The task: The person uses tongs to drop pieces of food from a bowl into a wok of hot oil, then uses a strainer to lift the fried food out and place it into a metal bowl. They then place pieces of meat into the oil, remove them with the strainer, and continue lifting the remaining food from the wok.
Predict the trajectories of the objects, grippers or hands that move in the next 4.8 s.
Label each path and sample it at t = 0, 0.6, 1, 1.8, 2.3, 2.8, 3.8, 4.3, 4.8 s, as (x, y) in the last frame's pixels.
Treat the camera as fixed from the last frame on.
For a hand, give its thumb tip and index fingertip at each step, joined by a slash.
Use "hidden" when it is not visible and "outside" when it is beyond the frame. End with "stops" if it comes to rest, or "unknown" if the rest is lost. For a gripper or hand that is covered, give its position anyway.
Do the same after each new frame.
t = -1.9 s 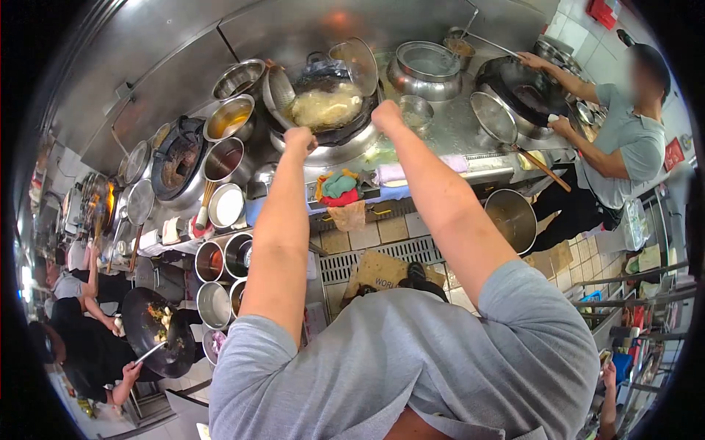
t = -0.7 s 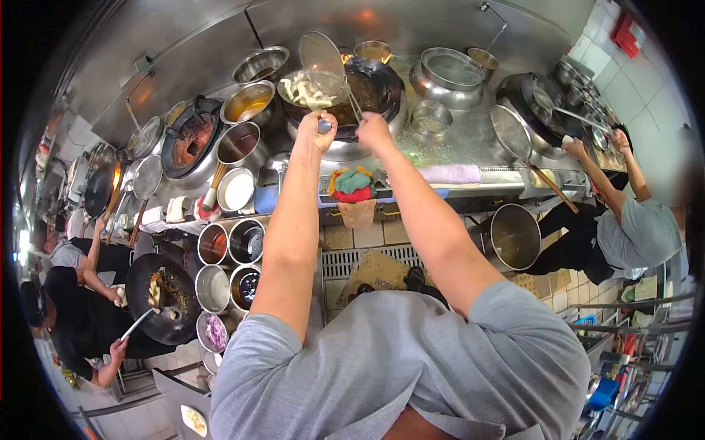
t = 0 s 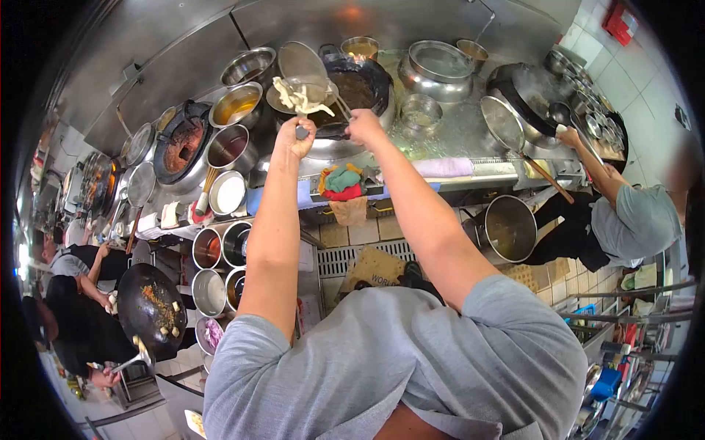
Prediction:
wire mesh strainer: (303, 70) (350, 41) (376, 62) (310, 45) (296, 62) (318, 45) (420, 22) (378, 26) (369, 41)
perforated steel skimmer: (300, 97) (300, 78) (289, 70) (290, 84) (289, 94) (295, 93) (345, 63) (407, 112) (409, 112)
batch of pale food strips: (301, 99) (317, 95) (331, 96) (308, 88) (310, 96) (306, 93) (323, 99) stops
left hand: (303, 112)/(302, 114) (294, 115)/(291, 116) (300, 110)/(302, 111) (306, 102)/(305, 103) (300, 112)/(299, 113) (302, 111)/(301, 114) (359, 121)/(359, 123) (444, 148)/(444, 151) (432, 245)/(435, 248)
right hand: (351, 123)/(349, 120) (394, 107)/(392, 103) (398, 106)/(395, 106) (355, 97)/(355, 100) (341, 114)/(338, 112) (353, 118)/(350, 114) (460, 96)/(457, 89) (441, 88)/(433, 81) (402, 84)/(396, 75)

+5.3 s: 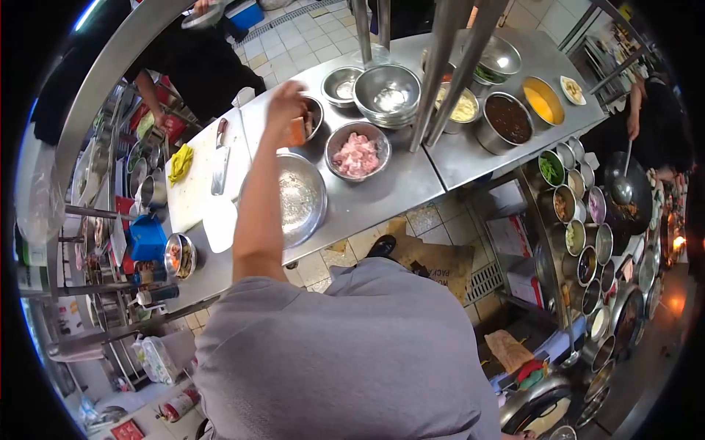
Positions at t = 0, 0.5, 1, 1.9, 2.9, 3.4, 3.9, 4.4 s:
wire mesh strainer: outside outside (568, 437) outside outside outside outside outside
small steel bowl: (302, 119) (300, 117) (274, 108) (511, 439) outside (530, 401) (561, 329) (567, 303)
pork belly chunk: hidden (300, 124) (393, 272) (496, 439) outside outside outside (537, 434)
pork belly chunk: hidden (290, 107) (390, 238) (522, 430) outside (535, 397) (565, 320) (568, 296)
pork belly chunk: hidden hidden hidden hidden outside (528, 405) (561, 330) (566, 305)
left hand: (303, 92)/(305, 86) (282, 127)/(284, 128) (256, 138)/(257, 122) (509, 435)/(512, 434) outside (532, 397)/(533, 395) (560, 320)/(562, 320) (565, 294)/(567, 294)
right hand: (538, 419)/(538, 417) (544, 431)/(545, 428) (526, 432)/(527, 427) outside outside outside outside outside

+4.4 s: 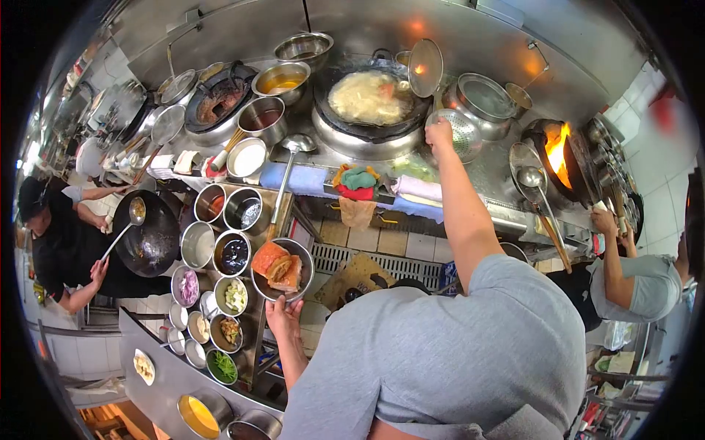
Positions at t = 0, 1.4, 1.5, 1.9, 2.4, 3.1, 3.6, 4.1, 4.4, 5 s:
wire mesh strainer: (425, 68) (519, 119) (519, 127) (523, 118) (443, 85) (404, 58) (401, 64) (424, 66) (402, 74) (519, 114)
small steel bowl: (282, 271) (445, 120) (455, 115) (453, 139) (369, 239) (279, 302) (271, 281) (318, 271) (341, 236) (459, 84)
pork belly chunk: (271, 260) (431, 106) (456, 109) (494, 108) (419, 81) (387, 91) (387, 91) (387, 91) hidden hidden
pork belly chunk: (286, 276) (436, 126) (450, 118) (450, 140) (367, 238) (284, 300) (275, 279) (319, 269) (342, 235) (471, 90)
left hand: (283, 295)/(279, 287) (441, 131)/(435, 131) (457, 122)/(449, 122) (448, 145)/(444, 143) (358, 261)/(354, 251) (278, 325)/(275, 320) (264, 305)/(262, 298) (309, 298)/(308, 291) (327, 260)/(326, 257) (461, 105)/(456, 102)
right hand: (432, 126)/(438, 116) (538, 211)/(535, 199) (532, 213)/(527, 201) (544, 194)/(540, 184) (461, 121)/(458, 117) (446, 101)/(444, 101) (432, 111)/(429, 106) (456, 113)/(454, 105) (440, 114)/(436, 110) (524, 213)/(520, 199)

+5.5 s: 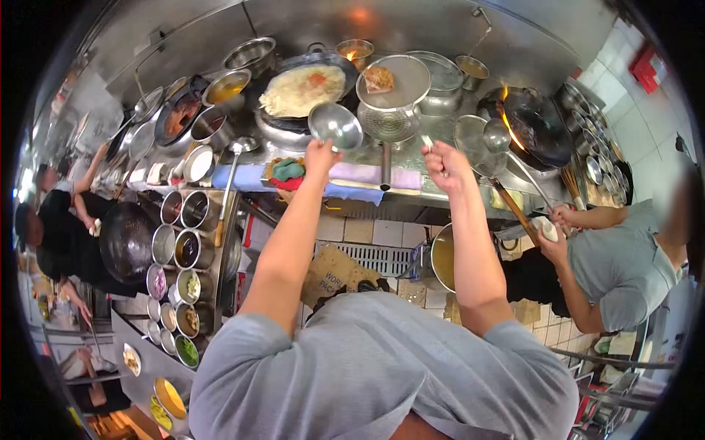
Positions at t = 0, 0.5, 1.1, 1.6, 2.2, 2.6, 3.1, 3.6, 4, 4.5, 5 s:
wire mesh strainer: (393, 81) (343, 78) (336, 47) (331, 66) (260, 85) (271, 93) (271, 92) (315, 53) hidden hidden hidden
small steel bowl: (335, 126) (245, 258) (212, 278) (208, 282) (205, 298) (201, 290) (204, 275) (218, 274) (240, 329) outside outside
pork belly chunk: (379, 79) (317, 88) (275, 95) hidden hidden hidden hidden hidden hidden hidden hidden
left hand: (332, 137)/(330, 138) (232, 276)/(233, 275) (197, 302)/(197, 298) (191, 306)/(192, 305) (188, 318)/(188, 315) (184, 311)/(185, 309) (184, 297)/(185, 295) (203, 299)/(205, 299) (236, 358)/(241, 360) outside outside
right hand: (431, 145)/(431, 138) (316, 101)/(317, 94) (310, 97)/(309, 94) (310, 110)/(317, 109) (256, 124)/(263, 123) (281, 120)/(287, 118) (295, 141)/(294, 134) (320, 112)/(325, 102) (261, 228)/(254, 211) (304, 306)/(306, 305) (325, 337)/(323, 337)

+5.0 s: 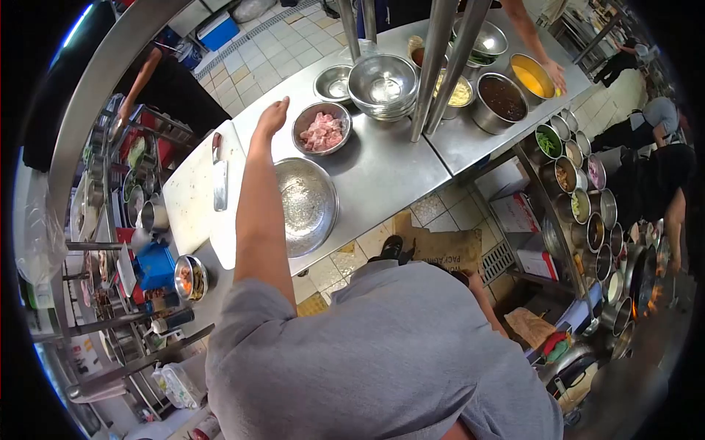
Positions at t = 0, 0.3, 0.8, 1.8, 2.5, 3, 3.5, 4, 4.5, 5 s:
steel bowl of raw pink meat: (322, 129) (358, 147) (434, 179) hidden hidden hidden hidden hidden hidden hidden
left hand: (289, 94)/(290, 105) (341, 130)/(334, 121) (419, 142)/(422, 150) (539, 322)/(532, 319) (533, 287)/(531, 282) (517, 241)/(515, 236) (513, 237)/(507, 229) (526, 213)/(512, 203) (505, 207)/(505, 206) (518, 271)/(518, 265)
right hand: (462, 269)/(461, 265) (479, 272)/(476, 270) (480, 291)/(475, 290) (540, 320)/(538, 315) (422, 290)/(419, 287) (452, 305)/(449, 300) (434, 301)/(429, 297) (457, 290)/(453, 290) (435, 269)/(432, 267) (417, 270)/(412, 270)

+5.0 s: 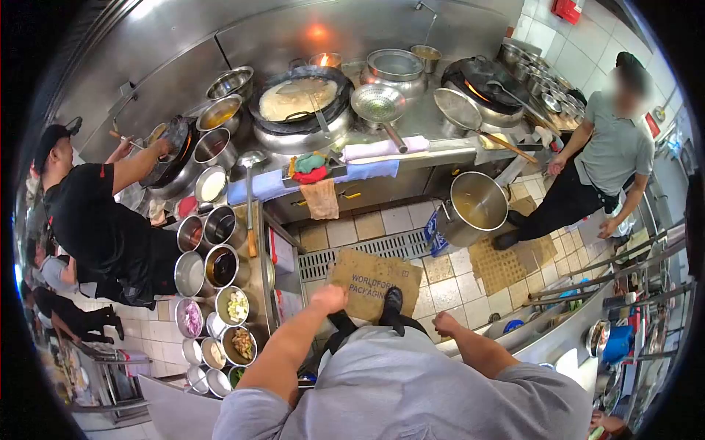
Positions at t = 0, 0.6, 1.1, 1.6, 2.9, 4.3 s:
left hand: (346, 292)/(339, 294) (314, 345)/(309, 346) (313, 332)/(308, 331) (317, 324)/(315, 325) (327, 341)/(325, 341) (314, 338)/(315, 341)
right hand: (430, 319)/(433, 319) (425, 275)/(431, 263) (406, 305)/(407, 305) (428, 289)/(427, 291) (409, 307)/(404, 292) (376, 260)/(380, 262)

